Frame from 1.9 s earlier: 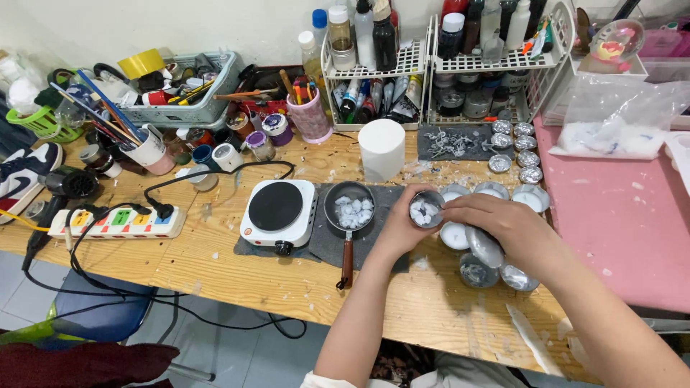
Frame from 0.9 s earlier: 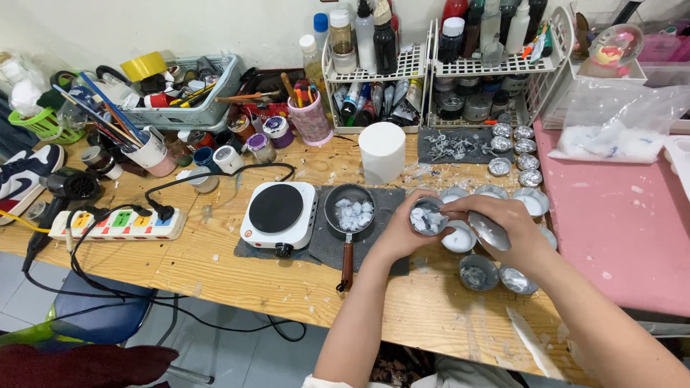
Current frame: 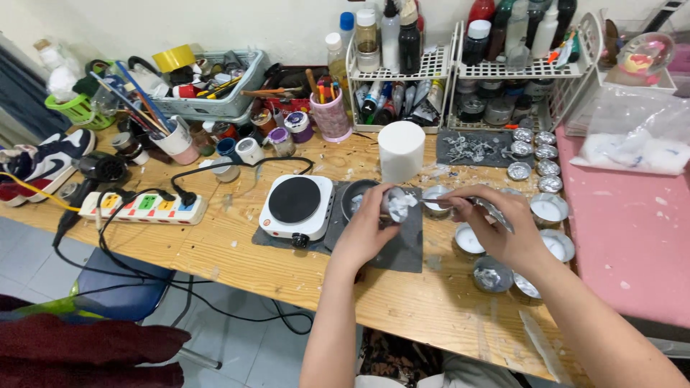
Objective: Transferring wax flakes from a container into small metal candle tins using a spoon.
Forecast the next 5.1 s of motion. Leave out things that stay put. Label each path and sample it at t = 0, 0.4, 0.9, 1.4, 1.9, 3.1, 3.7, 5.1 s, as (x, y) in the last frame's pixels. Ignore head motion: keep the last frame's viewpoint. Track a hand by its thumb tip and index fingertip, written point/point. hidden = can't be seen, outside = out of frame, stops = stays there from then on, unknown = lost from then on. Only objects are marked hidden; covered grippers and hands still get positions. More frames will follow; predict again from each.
small metal tin with wax flakes: (396, 206) (370, 210) (369, 211) (369, 211) (371, 205) (441, 256) (441, 256) (440, 211)
metal spoon: (469, 204) (394, 221) (402, 224) (401, 231) (413, 229) (488, 243) (495, 240) (488, 249)
small white wax chunk: hidden (404, 308) (404, 308) (404, 308) (404, 308) (442, 332) hidden hidden
left hand: (398, 229)/(392, 185) (356, 219)/(364, 184) (355, 205)/(365, 184) (355, 209)/(368, 188) (369, 224)/(363, 186) (426, 298)/(418, 283) (439, 287)/(420, 233) (461, 231)/(443, 193)
right hand: (457, 206)/(447, 197) (403, 228)/(380, 211) (411, 231)/(385, 214) (411, 238)/(380, 219) (421, 238)/(396, 220) (486, 245)/(475, 239) (494, 238)/(483, 233) (483, 256)/(468, 232)

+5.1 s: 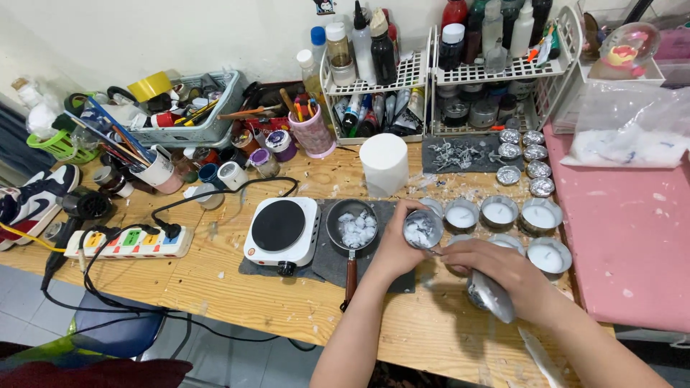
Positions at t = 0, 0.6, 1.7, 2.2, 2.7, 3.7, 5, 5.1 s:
small metal tin with wax flakes: (422, 230) (420, 224) (416, 225) (428, 225) (420, 224) (410, 245) (413, 254) (415, 256)
metal spoon: (469, 275) (446, 275) (464, 232) (496, 225) (490, 243) (476, 246) (479, 243) (476, 238)
left hand: (445, 249)/(423, 210) (436, 231)/(416, 208) (441, 230)/(407, 210) (447, 244)/(423, 201) (396, 215)/(420, 205) (398, 214)/(427, 235) (407, 225)/(431, 243) (411, 226)/(433, 249)
right hand: (464, 281)/(447, 257) (443, 275)/(432, 252) (461, 227)/(454, 222) (494, 222)/(484, 213) (476, 234)/(471, 225) (463, 247)/(454, 235) (464, 245)/(449, 238) (464, 241)/(451, 235)

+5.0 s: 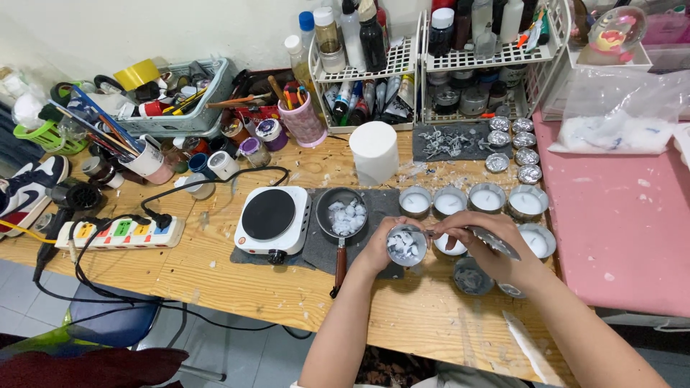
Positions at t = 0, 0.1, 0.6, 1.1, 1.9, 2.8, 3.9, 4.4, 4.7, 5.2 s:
small metal tin with wax flakes: (405, 245) (408, 247) (406, 247) (410, 239) (416, 254) (410, 242) (412, 238) (415, 246) (418, 252) (411, 234)
metal spoon: (469, 233) (466, 228) (468, 229) (471, 260) (461, 224) (462, 260) (436, 283) (465, 237) (464, 226) (477, 242)
left hand: (399, 216)/(424, 234) (403, 218)/(426, 240) (403, 219)/(423, 235) (399, 213)/(427, 228) (409, 237)/(419, 233) (402, 216)/(426, 233) (401, 215)/(427, 229) (405, 220)/(430, 233) (412, 230)/(427, 237) (395, 212)/(424, 225)
right hand: (454, 235)/(440, 228) (454, 231)/(441, 225) (451, 233)/(440, 227) (458, 265)/(450, 242) (449, 228)/(439, 227) (458, 263)/(437, 247) (432, 287)/(419, 266) (454, 237)/(443, 233) (455, 227)/(447, 228) (459, 241)/(448, 230)

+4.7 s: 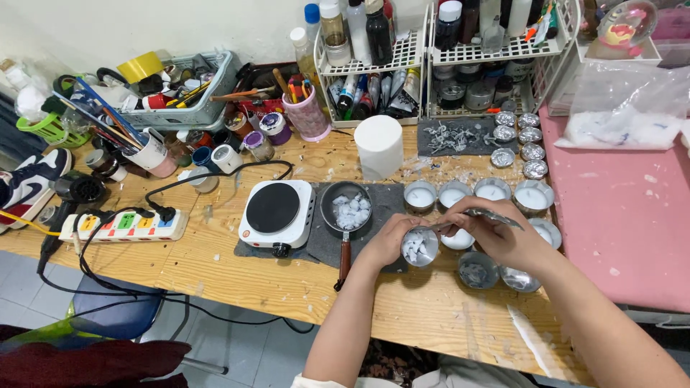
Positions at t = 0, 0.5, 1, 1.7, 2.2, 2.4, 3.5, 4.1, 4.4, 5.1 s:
small metal tin with wax flakes: (419, 246) (412, 227) (406, 214) (403, 214) (409, 218) (406, 215) (405, 213) (404, 219) (409, 230) (410, 226)
metal spoon: (466, 219) (480, 233) (482, 206) (494, 211) (452, 246) (447, 243) (449, 224) (437, 222) (439, 220) (453, 212)
left hand: (413, 223)/(429, 231) (397, 205)/(425, 218) (382, 196)/(413, 199) (378, 198)/(409, 199) (385, 202)/(413, 201) (381, 201)/(407, 196) (379, 195)/(405, 196) (378, 196)/(406, 204) (395, 203)/(417, 216) (395, 202)/(417, 210)
right hand: (457, 219)/(448, 220) (461, 232)/(450, 221) (481, 213)/(504, 191) (483, 212)/(474, 207) (447, 242)/(444, 224) (443, 246)/(439, 222) (451, 231)/(454, 219) (461, 250)/(437, 226) (458, 238)/(449, 224) (465, 214)/(459, 212)

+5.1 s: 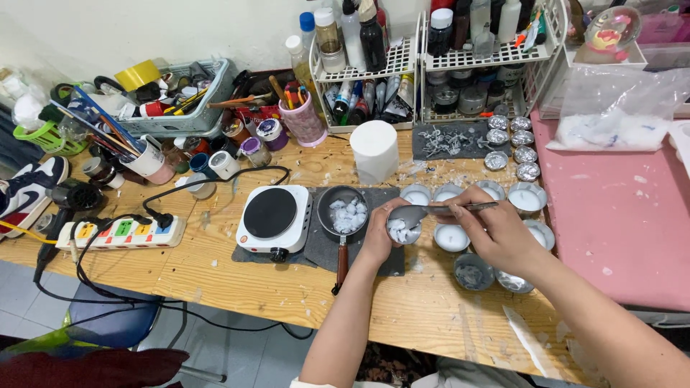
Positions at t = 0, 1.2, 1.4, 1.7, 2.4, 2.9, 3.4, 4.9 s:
small metal tin with wax flakes: (403, 226) (408, 225) (408, 228) (408, 227) (407, 226) (410, 230) (415, 227) (405, 208)
metal spoon: (444, 210) (443, 224) (446, 231) (428, 231) (427, 227) (448, 228) (461, 216) (456, 183)
right hand: (456, 211)/(450, 211) (454, 233)/(446, 219) (458, 243)/(444, 229) (449, 262)/(435, 244) (450, 252)/(431, 231) (462, 239)/(446, 226) (469, 212)/(452, 216) (473, 171)/(461, 180)

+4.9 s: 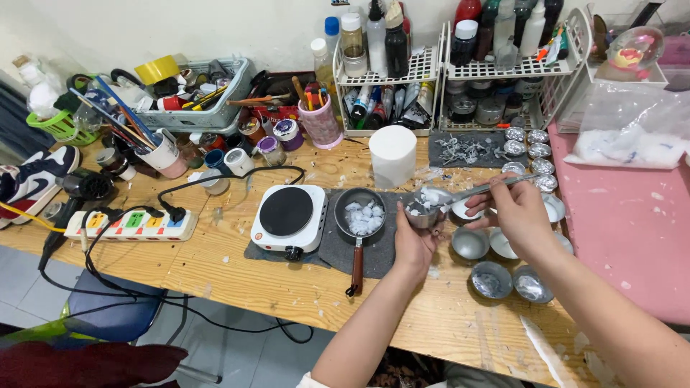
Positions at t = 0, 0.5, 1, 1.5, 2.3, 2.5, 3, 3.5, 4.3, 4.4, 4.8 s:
small metal tin with wax flakes: (422, 212) (419, 213) (424, 213) (421, 222) (415, 240) (415, 240) (415, 240) (415, 240) (415, 240) (415, 240) (417, 233)
metal spoon: (477, 190) (468, 182) (444, 172) (374, 193) (409, 181) (412, 186) (439, 179) (482, 182) (480, 185) (483, 183) (451, 216)
clump of white wax flakes: (432, 197) (423, 191) (401, 182) (360, 210) hidden hidden hidden hidden hidden hidden hidden
left hand: (397, 204)/(430, 204) (401, 209)/(433, 212) (408, 211)/(437, 213) (411, 205)/(437, 208) (410, 231)/(381, 210) (374, 206)/(376, 202) (362, 202)/(353, 187) (442, 251)/(418, 239) (366, 204)/(349, 188) (386, 218)/(378, 205) (427, 251)/(406, 218)
right hand: (494, 178)/(481, 188) (483, 170)/(472, 181) (460, 160)/(449, 167) (392, 202)/(379, 192) (420, 175)/(408, 176) (424, 180)/(411, 180) (452, 177)/(438, 173) (496, 180)/(484, 178) (493, 182)/(484, 179) (495, 181)/(484, 177) (462, 218)/(462, 223)

